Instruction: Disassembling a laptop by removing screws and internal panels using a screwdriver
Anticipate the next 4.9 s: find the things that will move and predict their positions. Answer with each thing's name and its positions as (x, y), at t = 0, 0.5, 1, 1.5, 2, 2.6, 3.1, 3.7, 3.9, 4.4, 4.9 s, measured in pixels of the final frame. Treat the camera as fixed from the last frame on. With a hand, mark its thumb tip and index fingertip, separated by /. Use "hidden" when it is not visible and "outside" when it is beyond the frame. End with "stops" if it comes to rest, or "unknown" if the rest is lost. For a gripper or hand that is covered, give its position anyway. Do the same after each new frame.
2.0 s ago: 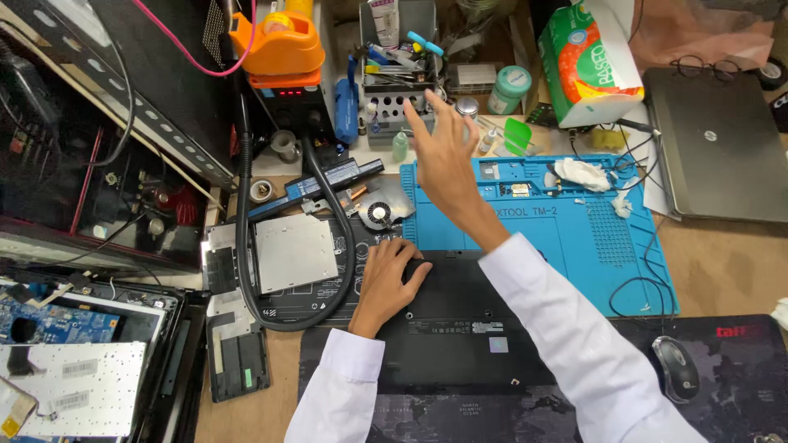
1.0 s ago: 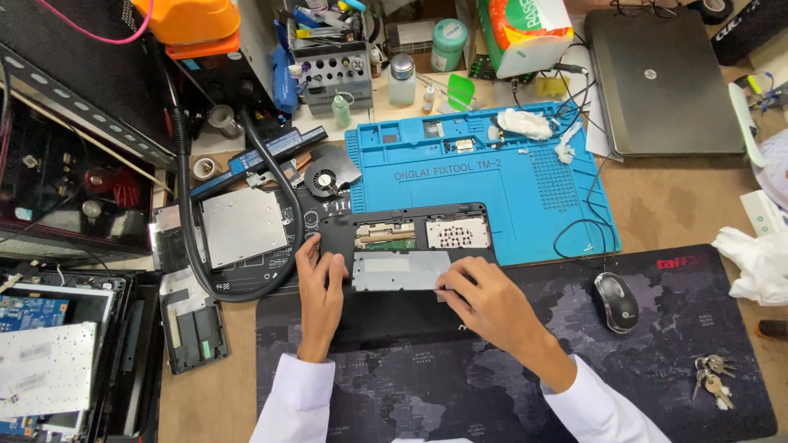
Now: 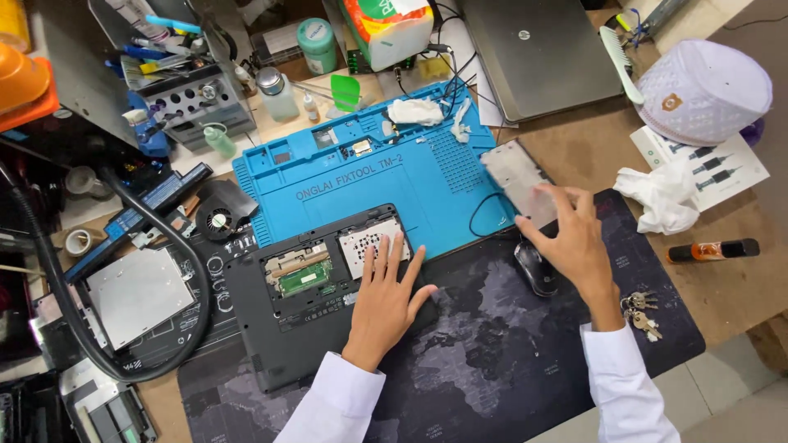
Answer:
black access panel with silver lining: (522, 185) (538, 166) (532, 173) stops
dark-handled precision screwdriver: hidden hidden hidden hidden hidden hidden hidden (149, 148) (223, 241) (216, 288) (198, 300)
left hand: (438, 287)/(426, 249) (434, 287)/(422, 244) (314, 295)/(299, 273) (268, 314)/(252, 304) (253, 283)/(243, 277) (224, 263)/(228, 251) (223, 265)/(228, 252) (220, 268)/(230, 255) (224, 267)/(234, 255) (229, 308)/(234, 289) (237, 306)/(239, 294)
right hand: (518, 223)/(536, 188) (535, 200)/(543, 179) (408, 274)/(409, 237) (382, 269)/(394, 251) (377, 259)/(393, 243) (168, 201)/(117, 166) (166, 180)/(127, 140) (159, 184)/(133, 145) (220, 231)/(226, 192) (227, 278)/(223, 258) (199, 303)/(196, 292)

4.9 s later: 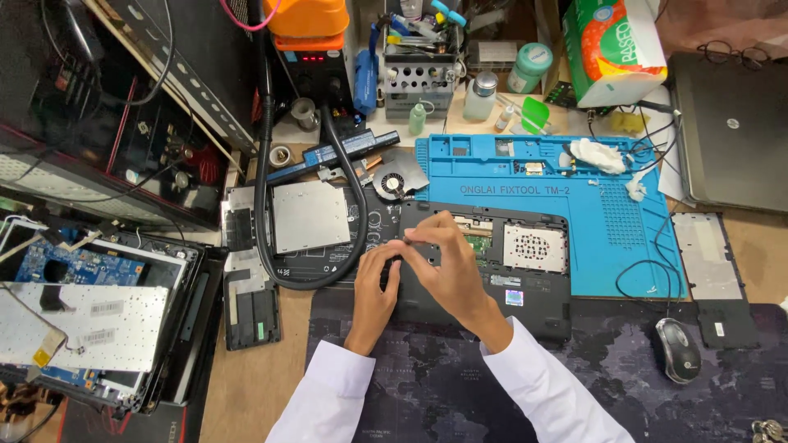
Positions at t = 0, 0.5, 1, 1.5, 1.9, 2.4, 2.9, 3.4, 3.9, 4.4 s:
dark-handled precision screwdriver: (405, 241) (385, 226) (388, 228) (403, 230) (397, 230) (400, 230) (399, 229) (418, 220) (521, 259) (517, 260)
left hand: (397, 261)/(403, 251) (401, 258)/(406, 253) (400, 258)/(405, 254) (404, 260)/(402, 260) (404, 258)/(407, 256) (405, 258)/(407, 256) (405, 258)/(406, 255) (401, 255)/(403, 256) (400, 251)/(405, 256) (420, 197)/(417, 208)
right hand: (399, 244)/(412, 234) (386, 239)/(386, 228) (393, 238)/(393, 229) (402, 236)/(412, 229) (403, 241)/(402, 228) (408, 236)/(405, 223) (406, 236)/(399, 214) (421, 226)/(426, 196) (535, 233)/(553, 206) (532, 233)/(548, 205)

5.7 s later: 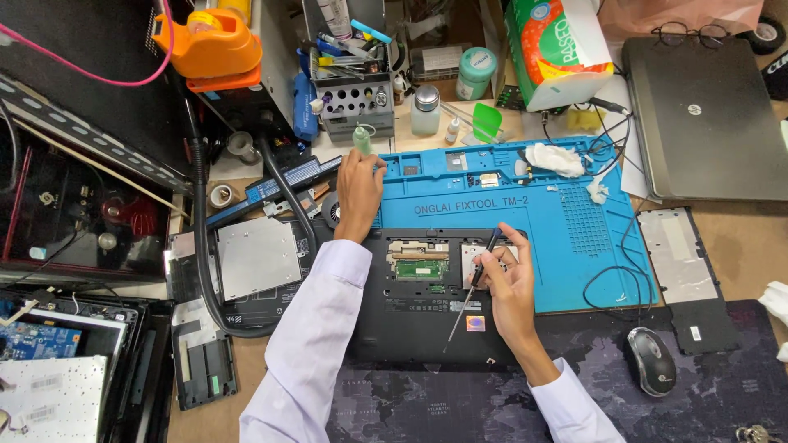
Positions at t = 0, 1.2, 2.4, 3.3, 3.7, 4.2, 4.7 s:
dark-handled precision screwdriver: (474, 281) (470, 274) (571, 211) (567, 221) stops
left hand: (383, 169)/(382, 169) (395, 222)/(394, 209) (423, 274)/(407, 237) (423, 273)/(406, 238) (422, 273)/(406, 238) (422, 273)/(409, 237) (442, 266)/(428, 235)
right hand: (487, 255)/(502, 224) (487, 256)/(508, 228) (574, 199)/(613, 182) (577, 204)/(606, 204) (580, 201)/(597, 197) stops

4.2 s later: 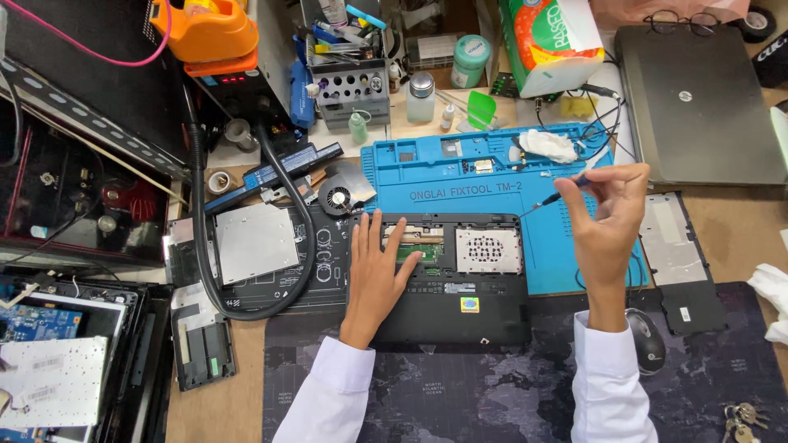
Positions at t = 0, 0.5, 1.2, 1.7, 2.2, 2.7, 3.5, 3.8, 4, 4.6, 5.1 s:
dark-handled precision screwdriver: (553, 197) (555, 192) (557, 191) (551, 190) (561, 185) (486, 217) (490, 217) stops
left hand: (418, 254)/(405, 219) (437, 247)/(423, 217) (432, 235)/(422, 218) (431, 238)/(422, 220) (423, 235)/(424, 221) (424, 234)/(427, 231) (434, 251)/(426, 231) (421, 241)/(423, 239) stops
right hand: (560, 180)/(593, 175) (563, 177)/(588, 171) (571, 174)/(588, 171) (564, 177)/(585, 165) (577, 175)/(612, 161) (517, 205)/(542, 197) (521, 205)/(544, 200) (532, 198)/(557, 192) (534, 196)/(560, 190) (522, 199)/(546, 191) (526, 197)/(552, 188)

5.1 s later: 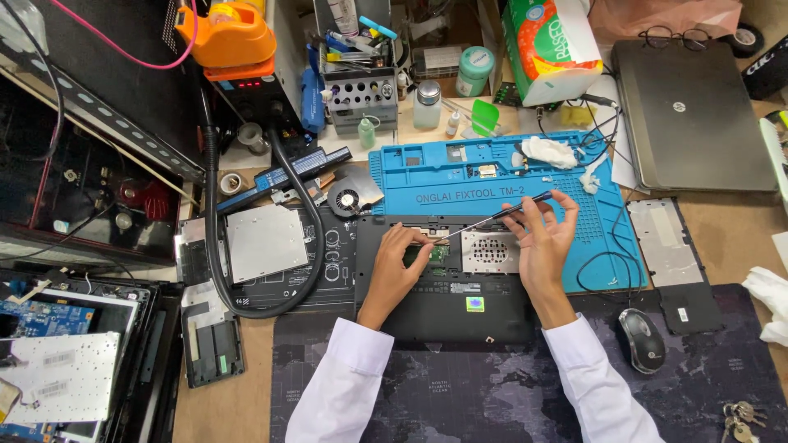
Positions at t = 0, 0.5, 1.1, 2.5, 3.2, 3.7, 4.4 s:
dark-handled precision screwdriver: (496, 217) (502, 227) (504, 227) (513, 227) (516, 238) (498, 205) (399, 243)
left hand: (431, 246)/(431, 246) (416, 214)/(417, 218) (385, 156)/(386, 155) (363, 249)/(368, 232) (382, 292)/(385, 268) (411, 325)/(412, 301) (338, 269)/(351, 253)
right hand: (528, 200)/(553, 192) (535, 210)/(559, 201) (539, 210)/(560, 202) (546, 210)/(569, 205) (542, 215)/(551, 207) (508, 179)/(512, 167) (413, 231)/(430, 210)

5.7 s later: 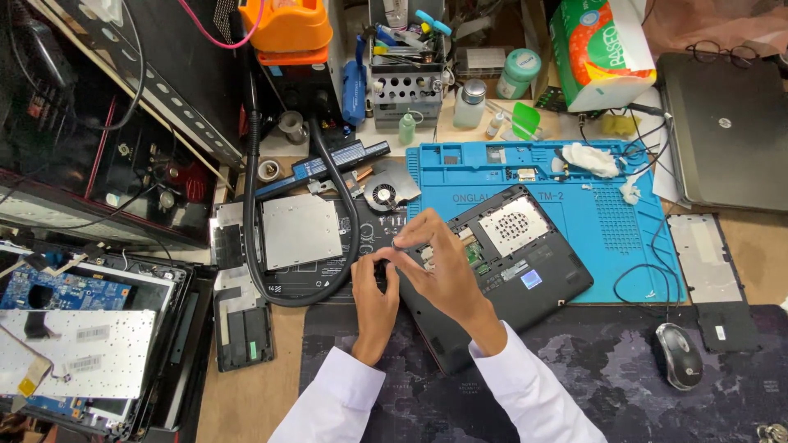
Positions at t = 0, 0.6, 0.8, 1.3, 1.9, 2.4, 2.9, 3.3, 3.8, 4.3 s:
dark-handled precision screwdriver: (394, 247) (391, 245) (390, 244) (390, 247) (386, 244) (388, 243) (394, 243) (488, 227) (520, 248) (522, 249)
left hand: (387, 267)/(389, 262) (388, 267)/(387, 267) (390, 265)/(390, 266) (392, 265)/(390, 264) (395, 265)/(391, 264) (395, 265)/(390, 262) (394, 262)/(390, 264) (393, 263)/(391, 265) (424, 183)/(427, 184) (435, 156)/(434, 157)
right hand: (391, 252)/(398, 244) (383, 255)/(389, 242) (395, 247)/(392, 237) (394, 250)/(399, 241) (392, 252)/(391, 243) (394, 250)/(390, 237) (403, 245)/(398, 227) (511, 220)/(541, 205) (553, 236)/(575, 222) (553, 236)/(575, 221)

